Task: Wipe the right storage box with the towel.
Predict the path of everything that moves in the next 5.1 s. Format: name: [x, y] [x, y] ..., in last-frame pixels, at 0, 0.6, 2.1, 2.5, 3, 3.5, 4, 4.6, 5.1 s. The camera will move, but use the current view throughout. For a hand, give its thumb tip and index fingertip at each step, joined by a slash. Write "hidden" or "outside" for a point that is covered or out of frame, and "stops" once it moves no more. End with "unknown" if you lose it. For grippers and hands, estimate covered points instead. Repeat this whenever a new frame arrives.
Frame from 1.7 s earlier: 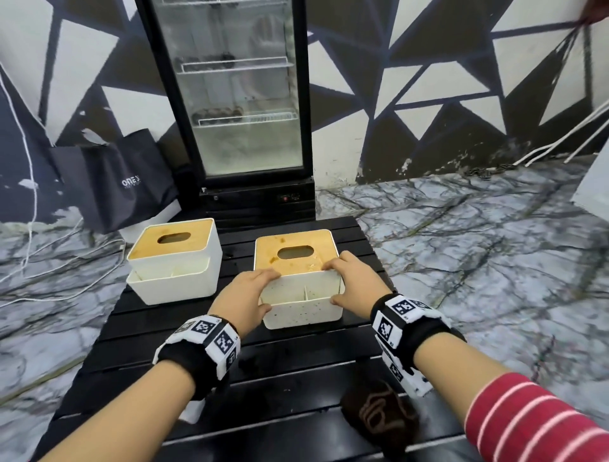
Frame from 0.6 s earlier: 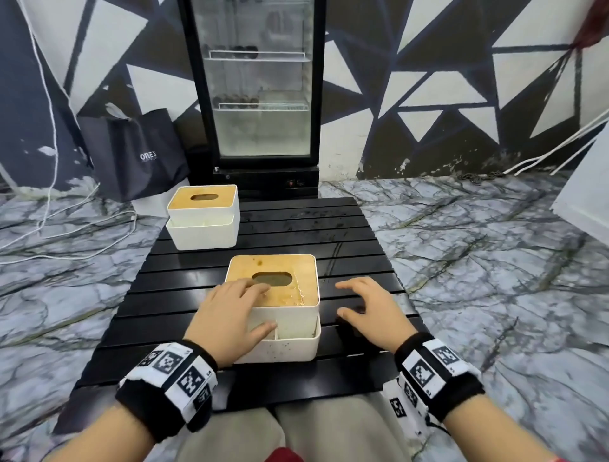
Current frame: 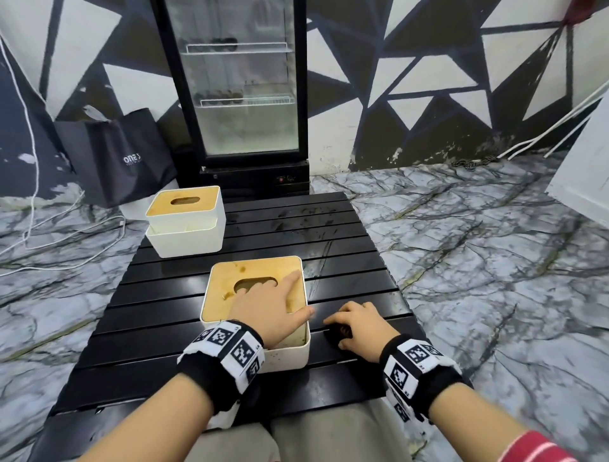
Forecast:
white storage box with wooden lid: [257, 310] [261, 270] [240, 273] [243, 273] [245, 272] [244, 273] [245, 275] [250, 279] [250, 278]
dark brown towel: [339, 332] [336, 282] [280, 272] [282, 272] [275, 267] [270, 265] [271, 265] [272, 249] [274, 242]
left hand: [314, 301]/[300, 266] [287, 276]/[256, 217] [267, 283]/[232, 223] [272, 285]/[236, 225] [274, 287]/[242, 226] [272, 289]/[243, 226] [269, 289]/[243, 225] [270, 289]/[248, 228] [272, 287]/[249, 226]
right hand: [339, 342]/[322, 318] [320, 285]/[316, 260] [287, 281]/[276, 256] [289, 281]/[279, 255] [282, 275]/[270, 248] [278, 275]/[265, 248] [278, 277]/[268, 249] [280, 261]/[272, 230] [280, 251]/[273, 221]

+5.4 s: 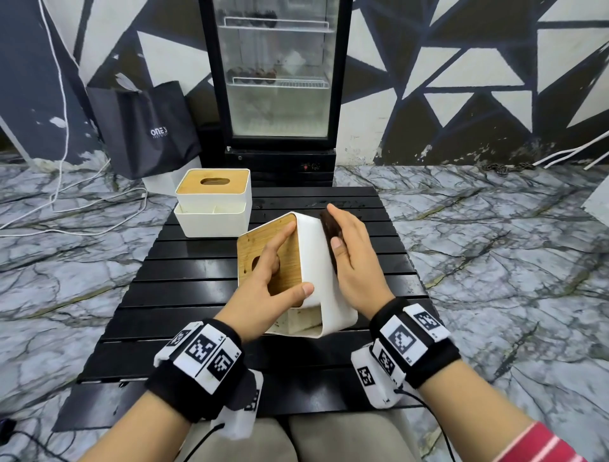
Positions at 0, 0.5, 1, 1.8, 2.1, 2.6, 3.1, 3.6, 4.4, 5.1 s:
white storage box with wooden lid: [297, 274] [288, 270] [287, 270] [290, 271] [290, 272] [288, 271] [283, 268] [285, 266] [289, 268] [297, 278]
dark brown towel: [329, 229] [327, 266] [320, 279] [303, 253] [308, 252] [299, 231] [322, 258] [311, 271] [305, 252] [324, 227]
left hand: [312, 285]/[293, 220] [300, 281]/[279, 216] [301, 278]/[277, 216] [310, 284]/[291, 217] [309, 287]/[289, 217] [307, 288]/[285, 217] [294, 281]/[267, 215] [297, 278]/[271, 211] [308, 284]/[286, 215] [305, 298]/[286, 224]
right hand: [338, 239]/[331, 208] [334, 282]/[329, 248] [327, 296]/[320, 260] [314, 265]/[303, 232] [319, 267]/[307, 230] [308, 245]/[296, 208] [329, 270]/[321, 237] [319, 288]/[310, 250] [314, 267]/[304, 230] [333, 229]/[318, 204]

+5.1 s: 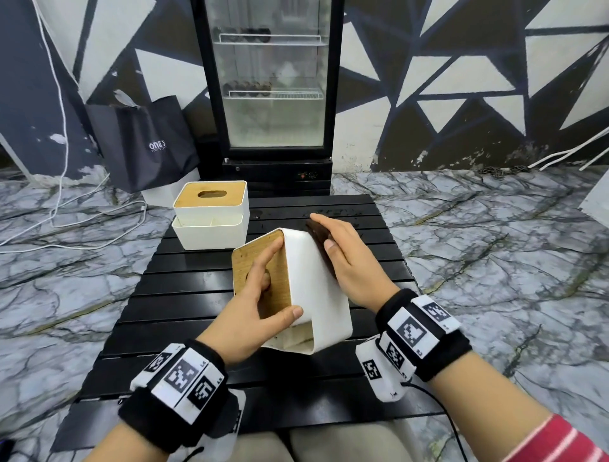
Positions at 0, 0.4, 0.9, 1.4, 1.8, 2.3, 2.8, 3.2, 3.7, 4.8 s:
white storage box with wooden lid: [292, 290] [300, 290] [292, 287] [294, 276] [293, 275] [292, 276] [292, 278] [295, 277] [295, 276] [289, 278]
dark brown towel: [319, 238] [353, 265] [344, 287] [315, 285] [308, 286] [310, 269] [314, 285] [315, 265] [313, 248] [295, 236]
left hand: [301, 309]/[281, 237] [300, 329]/[298, 253] [303, 297]/[270, 244] [313, 310]/[284, 242] [313, 309]/[286, 243] [312, 307]/[284, 243] [298, 283]/[279, 234] [300, 291]/[280, 231] [292, 288]/[282, 229] [301, 293]/[278, 231]
right hand: [328, 240]/[312, 215] [355, 258]/[344, 230] [347, 286]/[336, 259] [325, 294]/[313, 263] [319, 295]/[307, 265] [322, 278]/[308, 250] [327, 294]/[313, 264] [325, 273]/[313, 245] [323, 255]/[311, 227] [306, 248]/[293, 219]

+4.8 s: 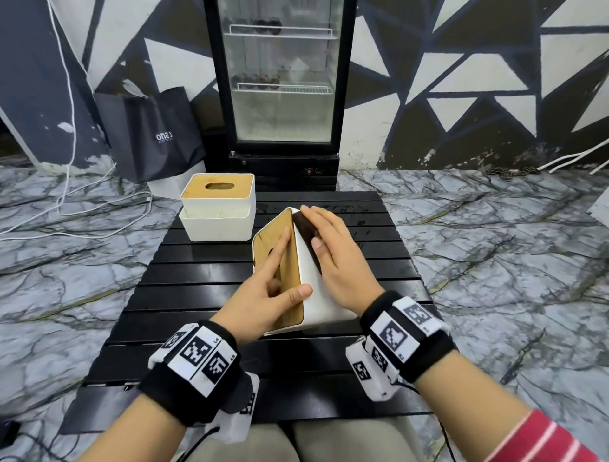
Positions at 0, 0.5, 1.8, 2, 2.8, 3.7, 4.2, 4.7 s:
white storage box with wooden lid: [298, 271] [297, 270] [294, 271] [298, 271] [303, 270] [303, 276] [306, 278] [302, 292]
dark brown towel: [304, 230] [302, 229] [321, 274] [319, 259] [320, 262] [305, 216] [334, 232] [364, 274]
left hand: [310, 287]/[287, 224] [316, 281]/[290, 221] [295, 275]/[276, 220] [312, 279]/[282, 219] [313, 293]/[292, 223] [312, 299]/[295, 227] [303, 307]/[291, 233] [295, 339]/[303, 258]
right hand: [315, 242]/[302, 213] [313, 238]/[299, 210] [332, 286]/[320, 254] [332, 271]/[320, 238] [328, 274]/[318, 240] [316, 228]/[303, 198] [342, 234]/[329, 208] [367, 266]/[355, 238]

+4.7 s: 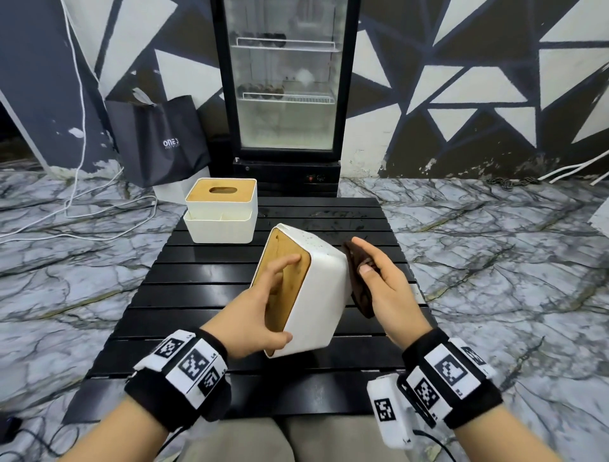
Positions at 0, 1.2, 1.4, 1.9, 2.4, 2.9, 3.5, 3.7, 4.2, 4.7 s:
white storage box with wooden lid: [299, 290] [293, 273] [292, 274] [296, 274] [291, 271] [288, 272] [289, 272] [289, 272] [293, 272] [299, 272]
dark brown towel: [359, 274] [315, 270] [323, 273] [322, 267] [309, 250] [301, 253] [305, 244] [305, 257] [311, 265] [315, 263]
left hand: [292, 335]/[300, 257] [313, 292]/[289, 232] [311, 294]/[288, 232] [316, 300]/[297, 236] [315, 301]/[295, 235] [308, 298]/[289, 235] [311, 299]/[294, 236] [311, 296]/[291, 235] [304, 293]/[288, 232] [291, 291]/[290, 233]
right hand: [361, 267]/[350, 240] [323, 280]/[313, 253] [332, 280]/[322, 254] [331, 277]/[320, 250] [316, 257]/[306, 232] [310, 260]/[299, 235] [313, 251]/[301, 227] [313, 266]/[302, 238] [320, 274]/[309, 249] [325, 273]/[313, 245]

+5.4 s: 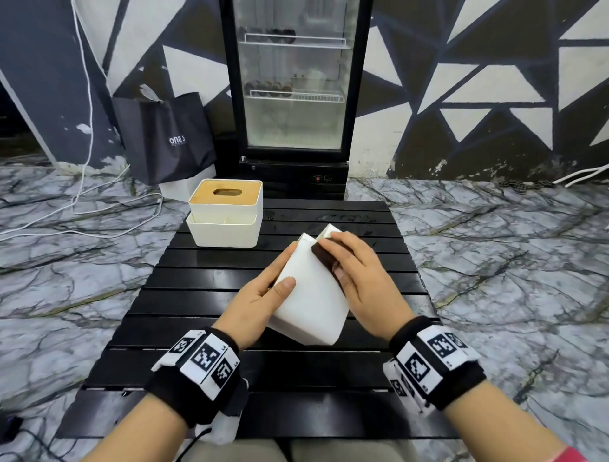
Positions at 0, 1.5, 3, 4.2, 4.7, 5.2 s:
white storage box with wooden lid: [309, 289] [314, 284] [302, 326] [316, 317] [315, 314] [311, 313]
dark brown towel: [324, 253] [305, 278] [323, 274] [349, 260] [347, 264] [345, 264]
left hand: [298, 280]/[298, 244] [296, 268]/[298, 236] [284, 314]/[285, 258] [304, 326]/[290, 276] stops
right hand: [338, 265]/[323, 241] [314, 291]/[299, 262] [336, 275]/[312, 244] [358, 259]/[344, 237] [356, 267]/[339, 247] [353, 266]/[337, 246]

